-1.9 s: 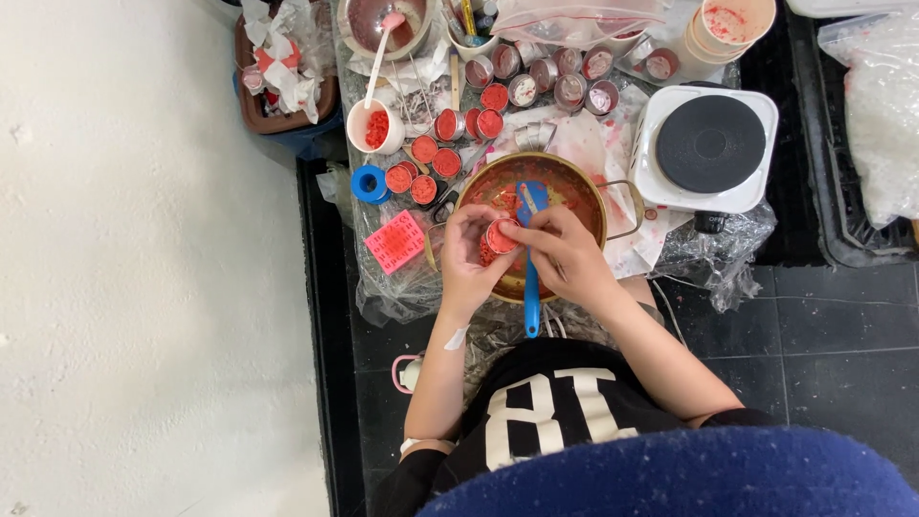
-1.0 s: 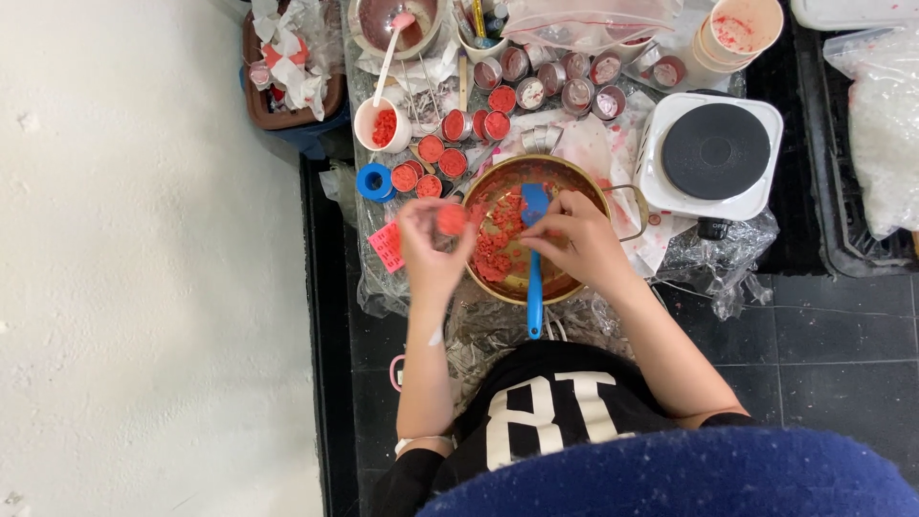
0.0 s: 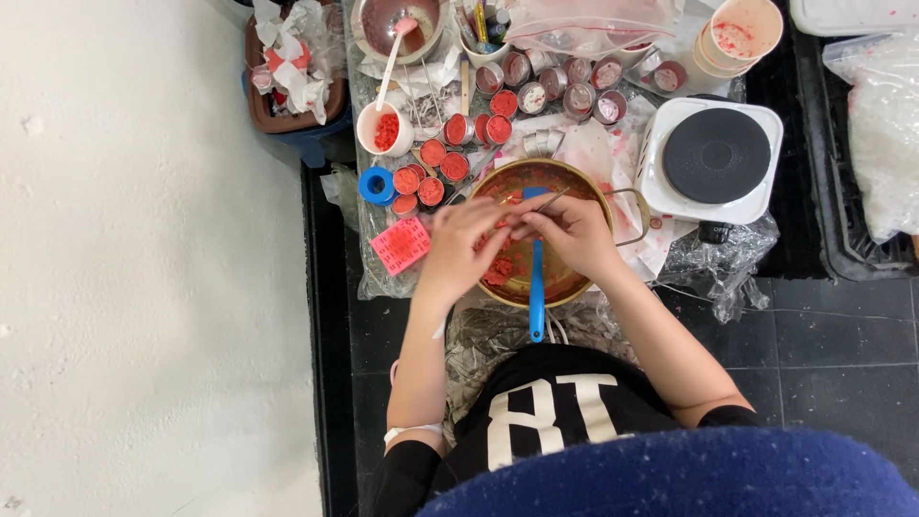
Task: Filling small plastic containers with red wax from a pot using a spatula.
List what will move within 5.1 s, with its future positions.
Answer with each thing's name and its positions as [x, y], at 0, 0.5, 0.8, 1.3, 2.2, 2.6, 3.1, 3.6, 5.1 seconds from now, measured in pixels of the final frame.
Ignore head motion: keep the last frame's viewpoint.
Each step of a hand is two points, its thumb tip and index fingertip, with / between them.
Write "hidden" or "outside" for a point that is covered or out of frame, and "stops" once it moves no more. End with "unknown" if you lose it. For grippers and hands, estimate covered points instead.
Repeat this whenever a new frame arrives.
blue silicone spatula: [537, 270] [537, 270] [537, 270] [588, 168] [539, 147] [524, 170] [493, 182] [535, 160] [487, 175]
thin metal scraping tool: [528, 207] [567, 189] [526, 212] [454, 191] [478, 185] [467, 188] [465, 186] [466, 187] [440, 182]
left hand: [506, 231]/[510, 212] [497, 240]/[501, 225] [500, 232]/[498, 226] [468, 221]/[468, 212] [472, 213]/[468, 206] [468, 213]/[468, 208] stops
right hand: [530, 215]/[518, 211] [559, 194]/[538, 186] [532, 222]/[510, 189] [571, 182]/[571, 169] [524, 166]/[526, 157] [512, 196]/[510, 189] [494, 194]/[487, 186] [514, 190]/[528, 177] [483, 198]/[476, 195]

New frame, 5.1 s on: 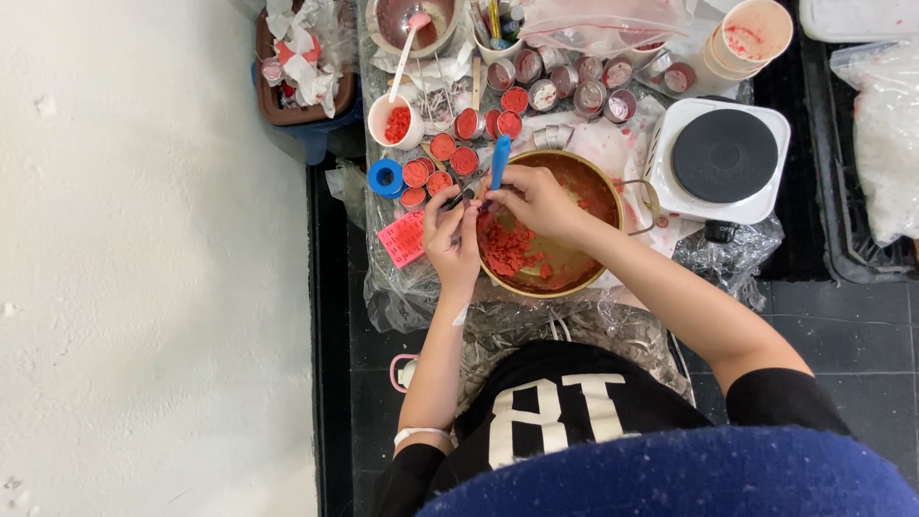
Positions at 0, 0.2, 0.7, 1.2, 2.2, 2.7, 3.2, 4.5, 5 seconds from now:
blue silicone spatula: [497, 172] [507, 157] [498, 165] [480, 207] [504, 188] [500, 199] [596, 166] [565, 171] [561, 167]
thin metal scraping tool: [449, 178] [448, 185] [450, 179] [450, 189] [447, 181] [463, 190] [485, 179] hidden hidden
left hand: [472, 209]/[472, 200] [466, 211]/[471, 204] [468, 209]/[472, 203] [463, 209]/[466, 202] [464, 203]/[466, 196] [471, 209]/[471, 200] [472, 218]/[474, 210] [540, 239]/[539, 227] [522, 246]/[519, 239]
right hand: [491, 195]/[484, 192] [496, 184]/[488, 190] [488, 191]/[483, 200] [487, 234]/[488, 243] [488, 220]/[484, 220] [499, 230]/[496, 234] [568, 173]/[566, 169] [556, 219]/[554, 214] [528, 242]/[518, 227]

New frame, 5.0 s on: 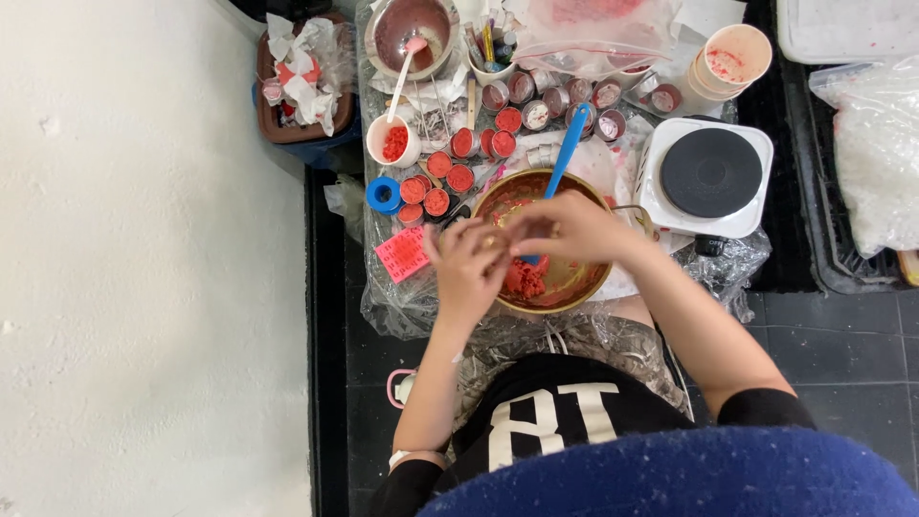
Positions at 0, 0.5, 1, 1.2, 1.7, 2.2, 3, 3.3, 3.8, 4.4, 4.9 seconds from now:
blue silicone spatula: [556, 178] [556, 178] [556, 178] [556, 178] [545, 144] [560, 170] [555, 179] stops
small round metal tin: [536, 115] [534, 115] [504, 207] [515, 241] [492, 230] [525, 238] [508, 269] [509, 269] [523, 233] [518, 231] [517, 227]
thin metal scraping tool: hidden [445, 218] [433, 232] stops
left hand: [512, 257]/[509, 251] [423, 258]/[417, 256] [519, 245]/[505, 210] [524, 257]/[514, 227] [501, 246]/[493, 219] [521, 250]/[536, 233] [509, 293]/[521, 260] [511, 283]/[521, 259] [520, 246]/[512, 215] [518, 242]/[511, 210] [510, 238]/[508, 211]
right hand: [517, 253]/[507, 238] [531, 123]/[536, 119] [510, 225]/[517, 216] [529, 244]/[531, 240] [543, 170]/[549, 168] [557, 200]/[572, 193] [534, 284]/[531, 264] [536, 283]/[523, 257] [544, 246]/[531, 210] [541, 246]/[539, 220] [528, 247]/[527, 237]

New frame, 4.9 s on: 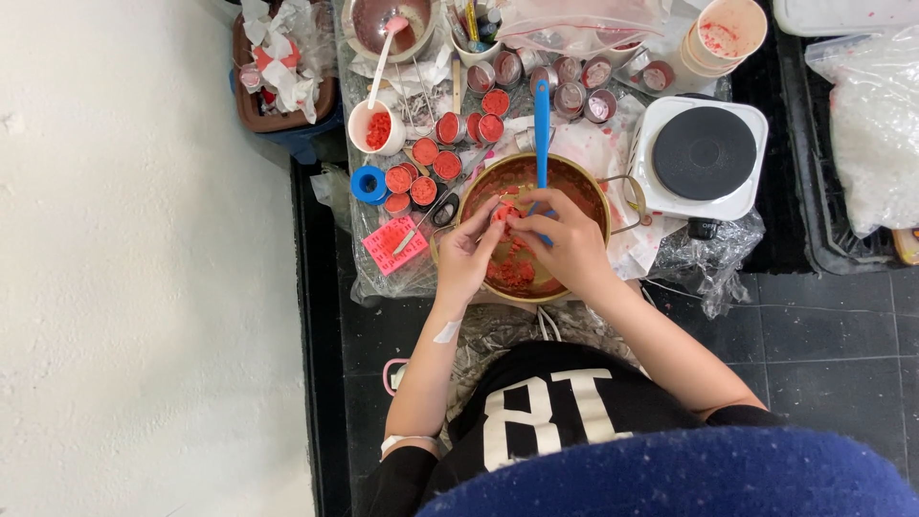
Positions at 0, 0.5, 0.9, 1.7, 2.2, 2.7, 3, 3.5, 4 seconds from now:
small round metal tin: [505, 215] [503, 223] [500, 222] [501, 221] [511, 228] [516, 230] stops
left hand: [500, 225]/[497, 197] [510, 234]/[487, 190] [504, 228]/[482, 190] [504, 231]/[495, 197] [505, 234]/[503, 205] [503, 233]/[506, 210] [507, 230]/[508, 208] [508, 231]/[505, 205] [513, 246]/[508, 204]
right hand: [518, 235]/[516, 225] [514, 222]/[503, 211] [514, 217]/[501, 207] [513, 234]/[501, 197] [522, 232]/[520, 219] [523, 225]/[519, 211] [521, 226]/[521, 210] [519, 242]/[515, 210] [523, 227]/[518, 208]

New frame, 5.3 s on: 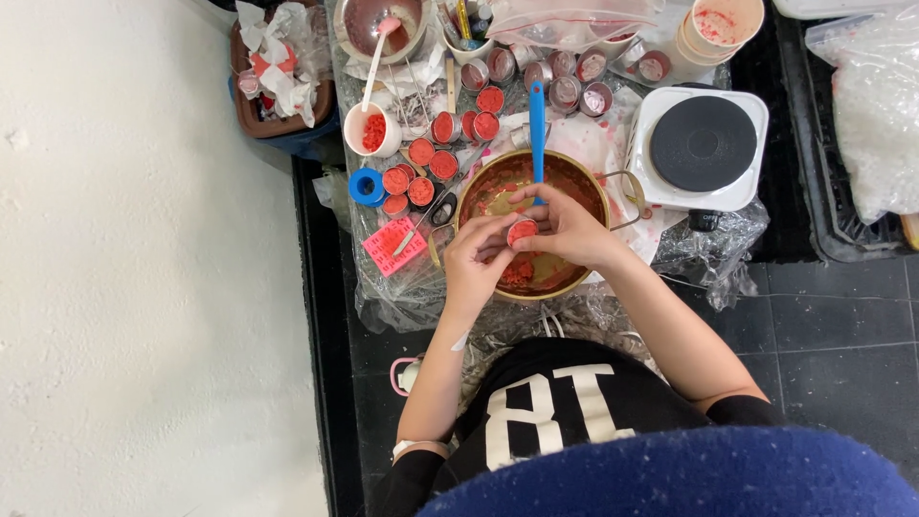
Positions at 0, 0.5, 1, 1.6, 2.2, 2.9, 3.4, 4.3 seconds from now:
small round metal tin: [521, 233] [516, 229] [516, 230] [510, 220] [451, 164] [415, 168] stops
small round metal tin: hidden hidden hidden hidden hidden [502, 192] [516, 207] [503, 191]
left hand: [513, 248]/[512, 218] [518, 245]/[508, 213] [518, 246]/[507, 215] [489, 228]/[494, 208] [465, 182]/[448, 139] [486, 201]/[503, 168] [509, 214]/[523, 189] [500, 201]/[510, 176]
right hand: [518, 244]/[512, 203] [520, 224]/[507, 210] [520, 228]/[505, 216] [522, 238]/[514, 204] [534, 198]/[552, 193] [514, 210]/[518, 177] [530, 217]/[535, 201] [519, 219]/[515, 178]

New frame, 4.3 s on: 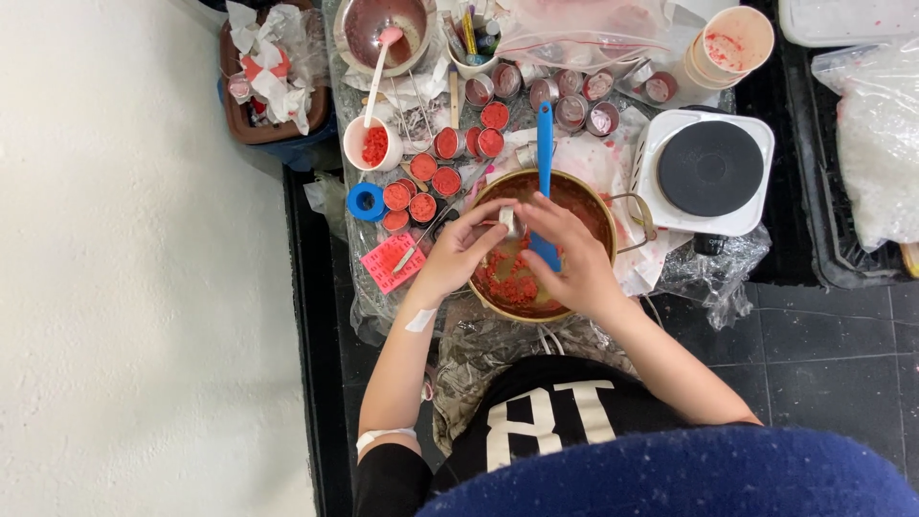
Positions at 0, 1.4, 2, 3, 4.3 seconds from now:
blue silicone spatula: [544, 184] [544, 184] [544, 184] [542, 179] [584, 158]
small round metal tin: [510, 221] [443, 176] [493, 151] [545, 128] [545, 128]
small round metal tin: hidden hidden hidden [493, 180] [478, 232]
left hand: [505, 231]/[515, 205] [455, 192]/[439, 162] [503, 162]/[502, 138] [498, 198]/[492, 161] [484, 245]/[481, 214]
right hand: [526, 253]/[524, 212] [521, 245]/[535, 240] [543, 250]/[509, 230] [534, 206]/[553, 163] [568, 176]/[581, 155]

